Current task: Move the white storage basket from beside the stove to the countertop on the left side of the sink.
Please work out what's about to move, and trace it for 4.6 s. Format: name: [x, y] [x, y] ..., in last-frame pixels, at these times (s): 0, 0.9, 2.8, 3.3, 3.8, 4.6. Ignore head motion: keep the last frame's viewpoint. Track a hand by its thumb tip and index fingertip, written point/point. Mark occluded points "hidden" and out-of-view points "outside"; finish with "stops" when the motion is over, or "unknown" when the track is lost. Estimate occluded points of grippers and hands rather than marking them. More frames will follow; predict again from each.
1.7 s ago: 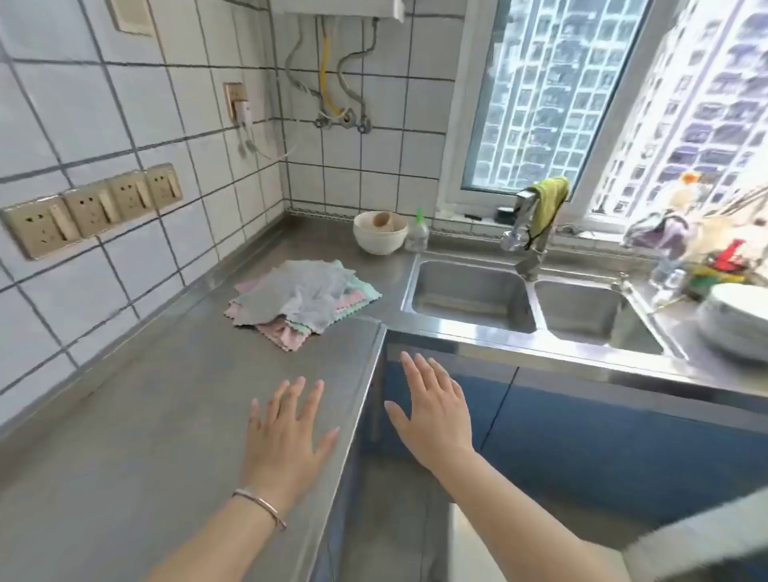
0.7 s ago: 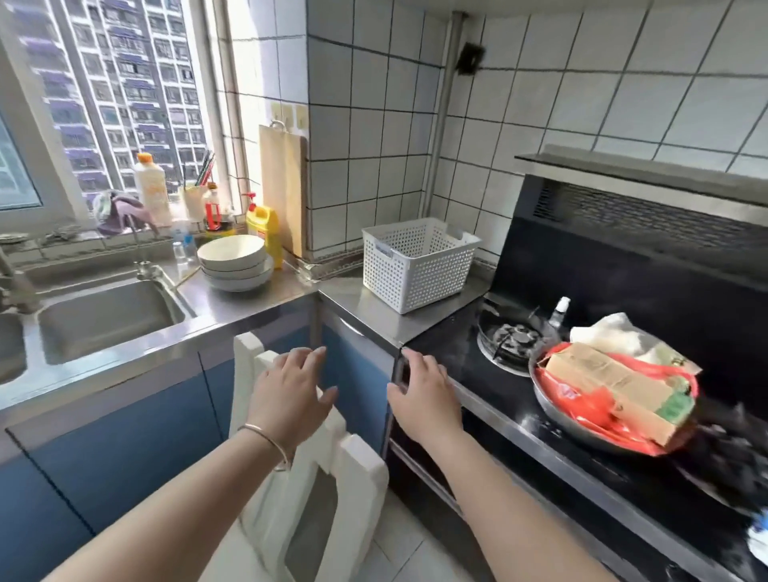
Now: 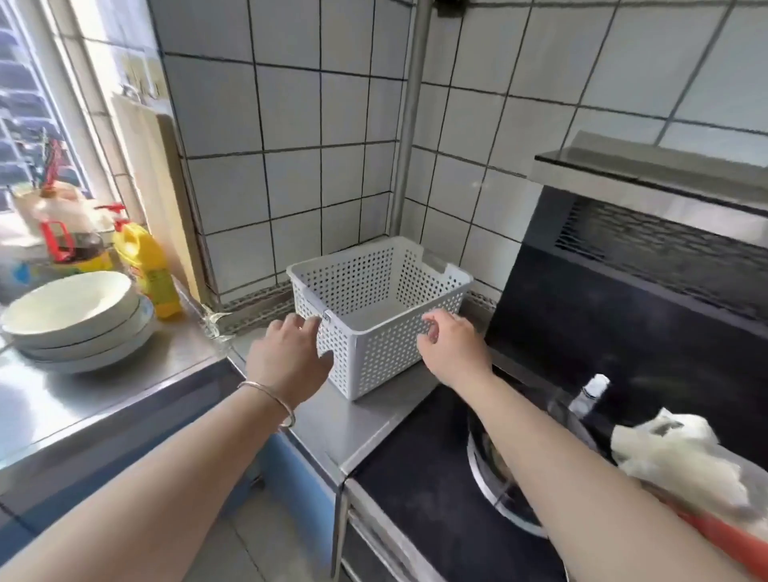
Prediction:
left hand: [332, 347]/[318, 317] [320, 302]/[315, 308] unknown
right hand: [424, 329]/[423, 313] [427, 252]/[432, 257] unknown

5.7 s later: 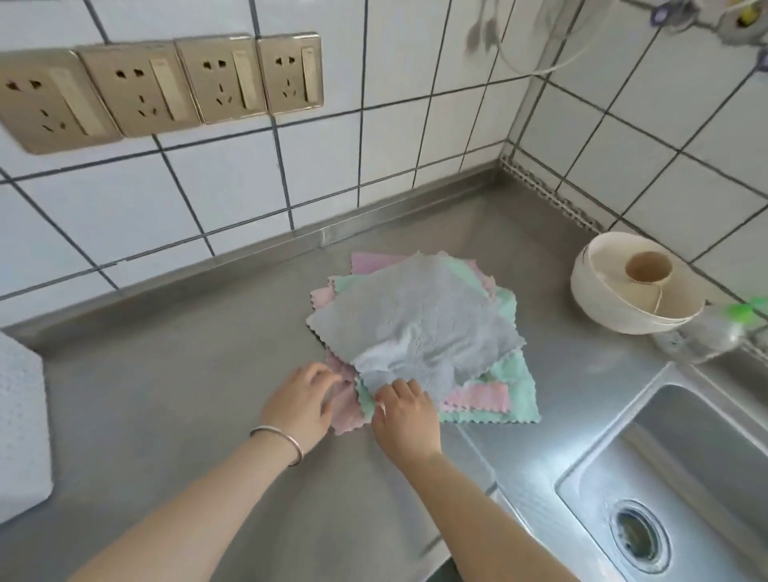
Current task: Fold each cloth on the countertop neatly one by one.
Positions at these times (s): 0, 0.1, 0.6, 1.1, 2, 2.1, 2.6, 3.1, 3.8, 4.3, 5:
grey and purple cloth: [414, 322] [416, 321] [418, 316] [429, 315] [138, 466] [166, 497] outside [205, 537] [208, 522] [202, 529] [128, 573]
left hand: [326, 402]/[339, 381] [336, 386]/[352, 366] [349, 400]/[374, 379] [372, 339]/[368, 331] outside/[65, 552] outside outside [96, 549]/[103, 538] [139, 528]/[89, 510] [286, 560]/[271, 505] [237, 473]/[232, 463]
right hand: [380, 430]/[380, 421] [377, 417]/[381, 412] [393, 412]/[395, 405] [417, 338]/[411, 331] [302, 432]/[280, 433] [310, 475]/[290, 479] [338, 532]/[356, 538] [284, 445]/[277, 452] [293, 431]/[316, 395] [328, 494]/[347, 479] [243, 533]/[235, 522]

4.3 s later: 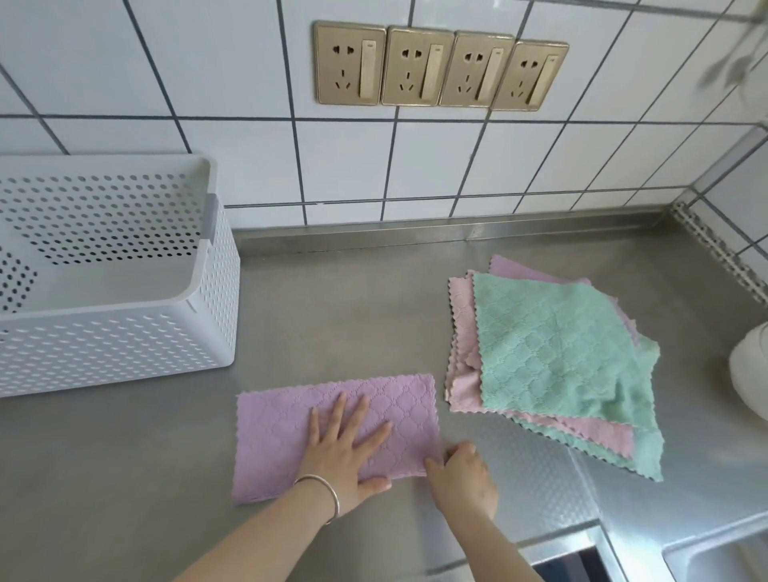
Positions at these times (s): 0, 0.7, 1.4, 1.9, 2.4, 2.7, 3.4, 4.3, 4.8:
grey and purple cloth: [336, 434] [308, 433] [303, 429] [286, 437] [288, 442] [293, 438] [310, 294] [311, 302] [311, 302]
green and pink cloth: [558, 348] [558, 348] [558, 348] [558, 348] [558, 348] [558, 348] [558, 348] [545, 346] [543, 346]
left hand: [387, 493]/[377, 444] [381, 401]/[379, 392] [324, 400]/[319, 416] [246, 400]/[243, 411] [240, 422]/[231, 420] [288, 484]/[274, 429] [308, 321]/[297, 294] [505, 434]/[499, 407] [509, 376]/[507, 382]
right hand: [434, 456]/[450, 452] [375, 451]/[377, 439] [315, 480]/[305, 471] [326, 485]/[307, 428] [294, 503]/[303, 423] [292, 483]/[300, 430] [315, 325]/[316, 301] [525, 398]/[522, 408] [524, 388]/[518, 395]

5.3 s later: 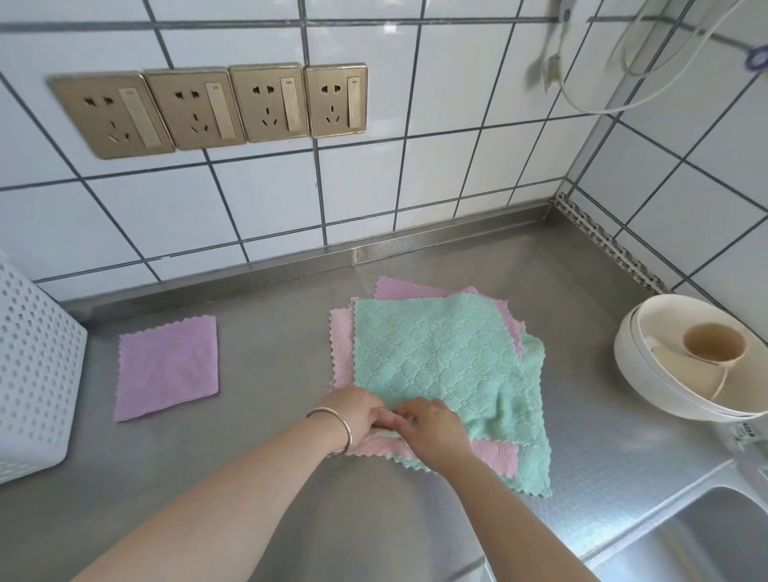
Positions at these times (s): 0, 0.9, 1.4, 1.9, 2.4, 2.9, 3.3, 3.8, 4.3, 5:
green and pink cloth: [442, 360] [250, 329] [155, 481] [204, 566] [226, 526] [226, 522] [219, 523] [158, 550] [150, 540] [149, 551]
left hand: [379, 405]/[374, 413] [43, 261]/[72, 262] outside outside [90, 513]/[97, 515] [96, 507]/[90, 513] [225, 562]/[227, 506] [213, 494]/[232, 503] [93, 536]/[115, 528] [70, 547]/[65, 557]
right hand: [384, 410]/[397, 426] [332, 261]/[330, 264] [280, 505]/[260, 500] [299, 548]/[305, 558] [308, 453]/[316, 471] [305, 443]/[312, 463] [317, 505]/[341, 479] [249, 547]/[244, 539] outside/[151, 543] outside/[151, 564]

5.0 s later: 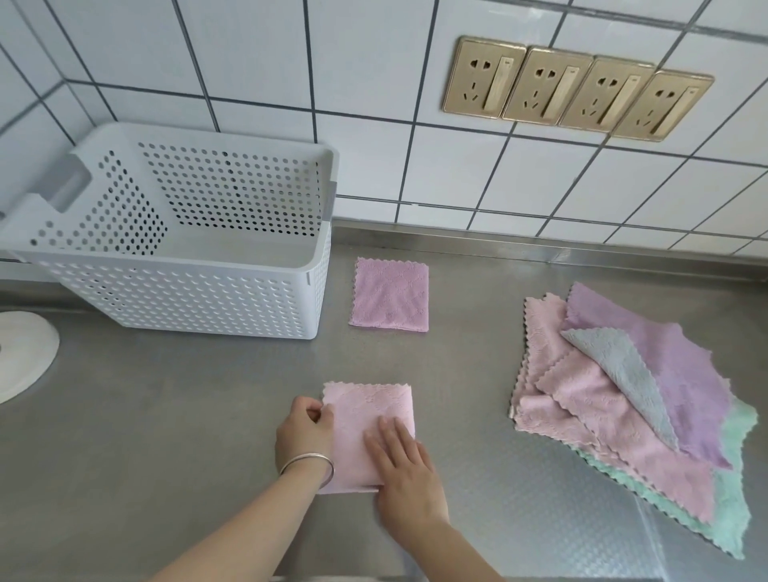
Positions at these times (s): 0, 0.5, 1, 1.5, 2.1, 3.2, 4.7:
green and pink cloth: [366, 434] [364, 435] [403, 407] [498, 302] [501, 270] [477, 286] [477, 286]
grey and purple cloth: [650, 366] [650, 366] [650, 366] [650, 366] [650, 366] [631, 317] [405, 446]
left hand: [325, 405]/[322, 410] [315, 422]/[306, 397] [384, 426]/[377, 387] [477, 332]/[471, 312] [472, 300]/[467, 271] [602, 277]/[603, 276] [315, 405]/[317, 416]
right hand: [379, 515]/[369, 444] [379, 465]/[367, 434] [399, 434]/[411, 394] [487, 332]/[492, 324] [506, 304]/[512, 283] [748, 359]/[717, 348] [485, 423]/[493, 441]

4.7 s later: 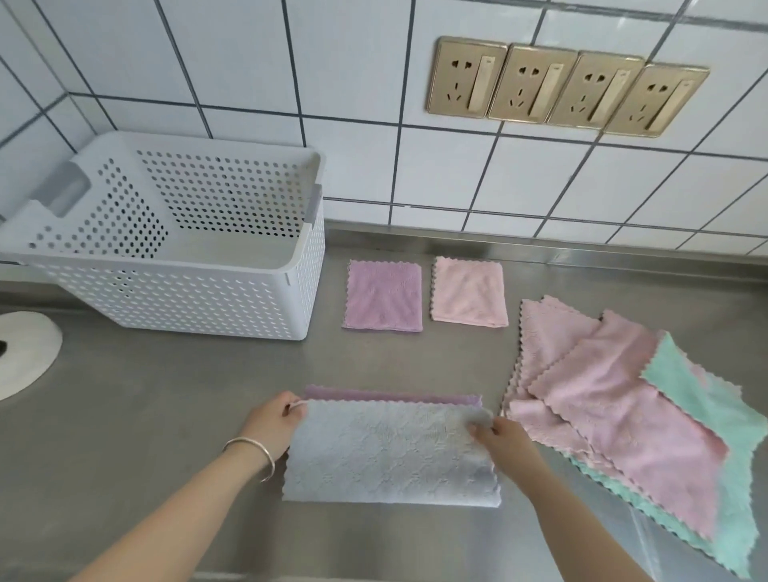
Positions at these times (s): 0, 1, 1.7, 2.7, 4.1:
grey and purple cloth: [391, 449] [388, 441] [352, 429] [347, 438] [383, 286]
left hand: [301, 406]/[302, 416] [399, 476]/[398, 430] [345, 400]/[352, 413] [319, 426]/[303, 427] [420, 306]/[407, 290]
right hand: [472, 427]/[479, 445] [473, 461]/[492, 461] [334, 489]/[347, 440] [380, 441]/[398, 409] [526, 359]/[523, 344]

